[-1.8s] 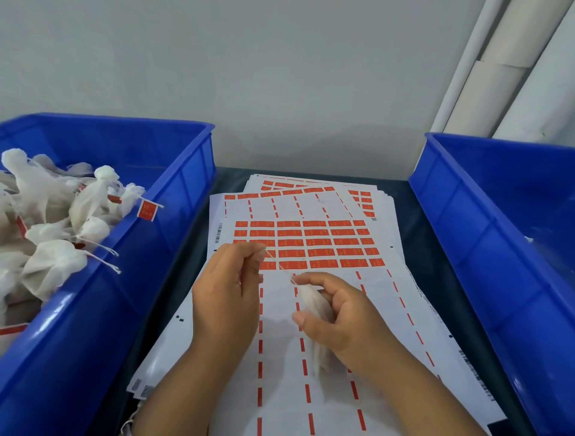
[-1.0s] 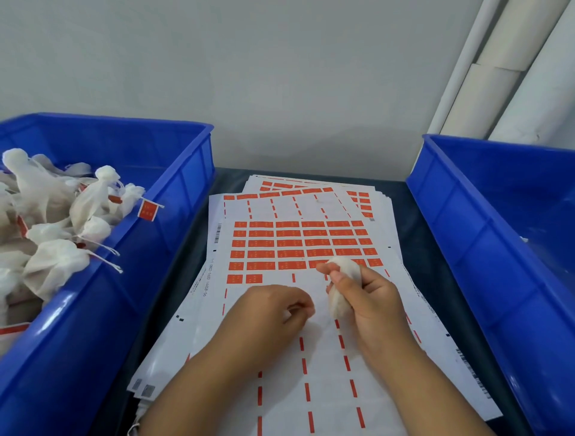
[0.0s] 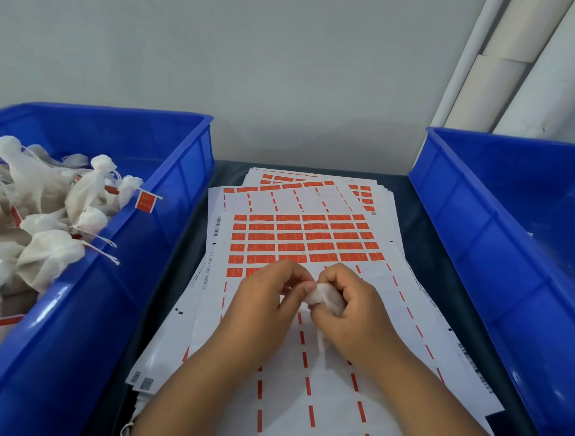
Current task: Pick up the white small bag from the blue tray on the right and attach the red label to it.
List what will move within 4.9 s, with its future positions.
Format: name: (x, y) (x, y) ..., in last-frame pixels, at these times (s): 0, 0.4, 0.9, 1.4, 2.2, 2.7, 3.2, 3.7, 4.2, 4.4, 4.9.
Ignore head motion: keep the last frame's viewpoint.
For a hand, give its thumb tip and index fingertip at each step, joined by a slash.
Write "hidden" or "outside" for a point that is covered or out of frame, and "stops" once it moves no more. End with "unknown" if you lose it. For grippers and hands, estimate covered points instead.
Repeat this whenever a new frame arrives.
white small bag (first): (327, 301) (319, 305) (325, 301) (332, 296) (327, 304) (334, 305) (330, 314) (295, 329) (303, 304) (294, 308) (293, 312)
left hand: (314, 281)/(319, 291) (308, 270)/(313, 278) (303, 274)/(309, 284) (308, 272)/(307, 274) (321, 295)/(316, 291) (303, 277)/(301, 284) (279, 259)/(278, 256) (277, 254)/(280, 250) (259, 238)/(256, 220) (274, 275)/(261, 249) (274, 281)/(260, 252)
right hand: (301, 297)/(313, 296) (300, 288)/(309, 289) (308, 279)/(308, 276) (320, 271)/(312, 271) (315, 278)/(305, 271) (312, 280)/(311, 271) (306, 301)/(313, 265) (304, 268)/(281, 264) (287, 240)/(277, 247) (294, 248)/(283, 251) (288, 258)/(278, 258)

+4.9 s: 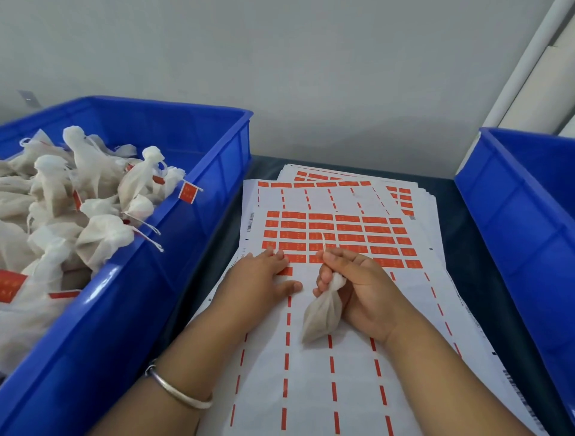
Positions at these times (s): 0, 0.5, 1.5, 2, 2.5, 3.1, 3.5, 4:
white small bag (first): (323, 312) (322, 314) (321, 314) (319, 304) (298, 313) (304, 321) stops
red label: (285, 271) (285, 271) (268, 257) (259, 249) (310, 245) (331, 263) (338, 268) (344, 272)
left hand: (304, 279)/(291, 248) (304, 276)/(292, 255) (288, 258)/(286, 267) (249, 229)/(249, 230) (295, 229)/(312, 238) (315, 245)/(336, 253) (323, 249)/(341, 260) (334, 250)/(347, 259)
right hand: (322, 256)/(312, 255) (315, 257)/(305, 257) (312, 256)/(303, 258) (331, 244)/(326, 249) (317, 262)/(304, 264) (354, 255)/(346, 255) (348, 251)/(348, 257) (351, 247)/(348, 258)

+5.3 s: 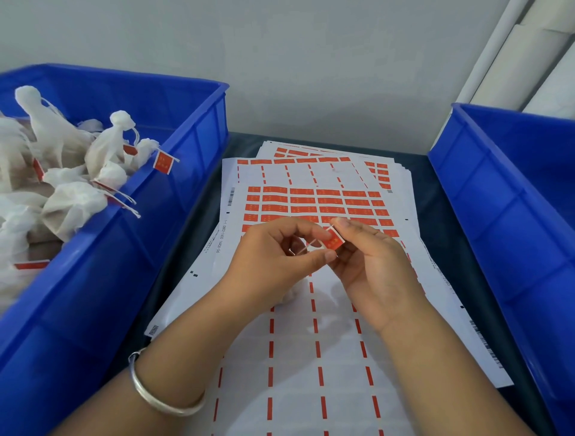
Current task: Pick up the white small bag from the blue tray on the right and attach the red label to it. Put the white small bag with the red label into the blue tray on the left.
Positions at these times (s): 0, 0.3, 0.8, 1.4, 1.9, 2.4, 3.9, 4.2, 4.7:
white small bag (first): (287, 293) (291, 289) (291, 289) (290, 289) (299, 272) (291, 250) (60, 171) stops
red label: (332, 238) (320, 234) (319, 234) (315, 233) (339, 224) (321, 229) (68, 154) stops
left hand: (338, 250)/(336, 238) (331, 237)/(325, 221) (314, 222)/(315, 225) (313, 223)/(311, 226) (326, 260)/(320, 253) (309, 226)/(308, 215) (31, 111)/(45, 89) (110, 57)/(136, 32) (311, 250)/(314, 236)
right hand: (336, 215)/(336, 204) (322, 225)/(324, 208) (318, 223)/(337, 203) (319, 225)/(338, 211) (347, 216)/(360, 205) (331, 224)/(340, 219) (307, 247)/(303, 244) (293, 257)/(292, 259) outside

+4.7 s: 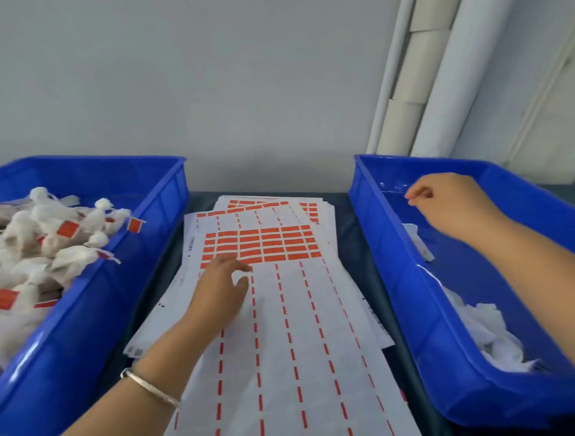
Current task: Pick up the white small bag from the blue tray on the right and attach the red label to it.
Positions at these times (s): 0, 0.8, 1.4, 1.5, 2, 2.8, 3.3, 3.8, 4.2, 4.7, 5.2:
white small bag (second): hidden (441, 289) (421, 221) (398, 216) (281, 249) (285, 264) (276, 275) (283, 279) (282, 282) (278, 286) (296, 264)
left hand: (250, 273)/(252, 263) (263, 289)/(258, 278) (261, 288)/(262, 280) (259, 283)/(264, 275) (275, 247)/(263, 230) (273, 266)/(278, 260) (272, 267)/(275, 264) (260, 264)/(260, 260) (243, 257)/(243, 253) (238, 251)/(236, 248) (252, 259)/(249, 257)
right hand: (422, 195)/(403, 201) (437, 277)/(429, 276) (424, 188)/(418, 174) (399, 180)/(394, 169) (292, 217)/(284, 214) (275, 267)/(275, 246) (273, 259)/(270, 260) (270, 272)/(274, 270) (266, 274)/(270, 274) (254, 285)/(260, 278) (289, 251)/(280, 255)

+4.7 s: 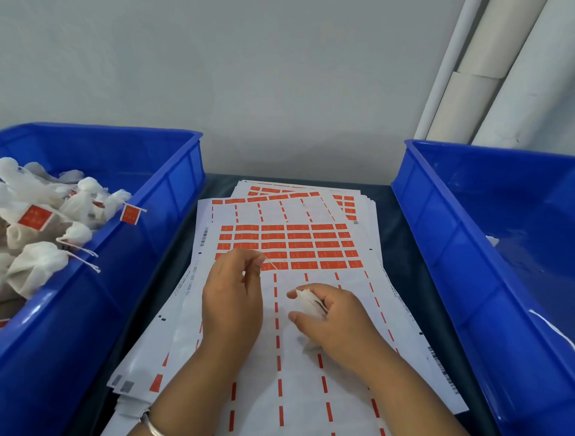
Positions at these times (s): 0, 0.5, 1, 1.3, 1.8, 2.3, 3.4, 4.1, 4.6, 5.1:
white small bag (second): (311, 310) (336, 283) (325, 287) (315, 308) (316, 299) (319, 292) (321, 304) (324, 299) (323, 297) (324, 303)
left hand: (260, 258)/(258, 254) (276, 268)/(274, 266) (310, 284)/(314, 285) (304, 278)/(309, 284) (298, 272)/(304, 279) (298, 271)/(304, 277) (320, 296)/(315, 283) (321, 297)/(315, 282) (316, 296)/(312, 302) (290, 274)/(293, 283)
right hand: (279, 305)/(287, 295) (330, 266)/(317, 270) (306, 285)/(312, 291) (295, 308)/(296, 307) (301, 290)/(304, 279) (312, 277)/(313, 280) (312, 278)/(305, 279) (312, 278)/(306, 274) (313, 275)/(308, 269) (307, 288)/(312, 280)

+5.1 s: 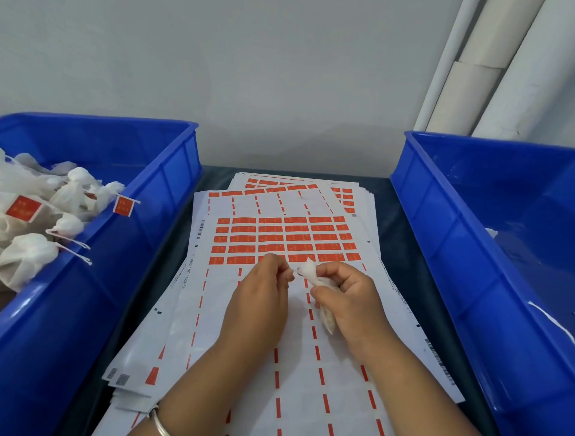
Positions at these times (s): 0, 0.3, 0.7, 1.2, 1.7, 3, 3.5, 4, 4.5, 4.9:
white small bag (second): (322, 296) (324, 304) (299, 331) (332, 320) (362, 296) (367, 309) (363, 307) stops
top sheet of red labels: (297, 315) (297, 315) (297, 315) (300, 316) (277, 341) (260, 328) stops
left hand: (288, 267)/(291, 275) (266, 257)/(266, 258) (279, 259)/(277, 253) (309, 312)/(283, 267) (268, 355)/(268, 286) (354, 293)/(340, 265) (343, 283)/(340, 276) (339, 279)/(334, 263) (351, 278)/(339, 261) (349, 279)/(344, 259)
right hand: (305, 280)/(310, 272) (304, 283)/(310, 267) (296, 279)/(281, 282) (337, 264)/(323, 260) (358, 243)/(356, 247) (365, 254)/(361, 259) (377, 255)/(371, 261) (357, 268)/(354, 280) (353, 269)/(353, 277) (351, 269)/(349, 277)

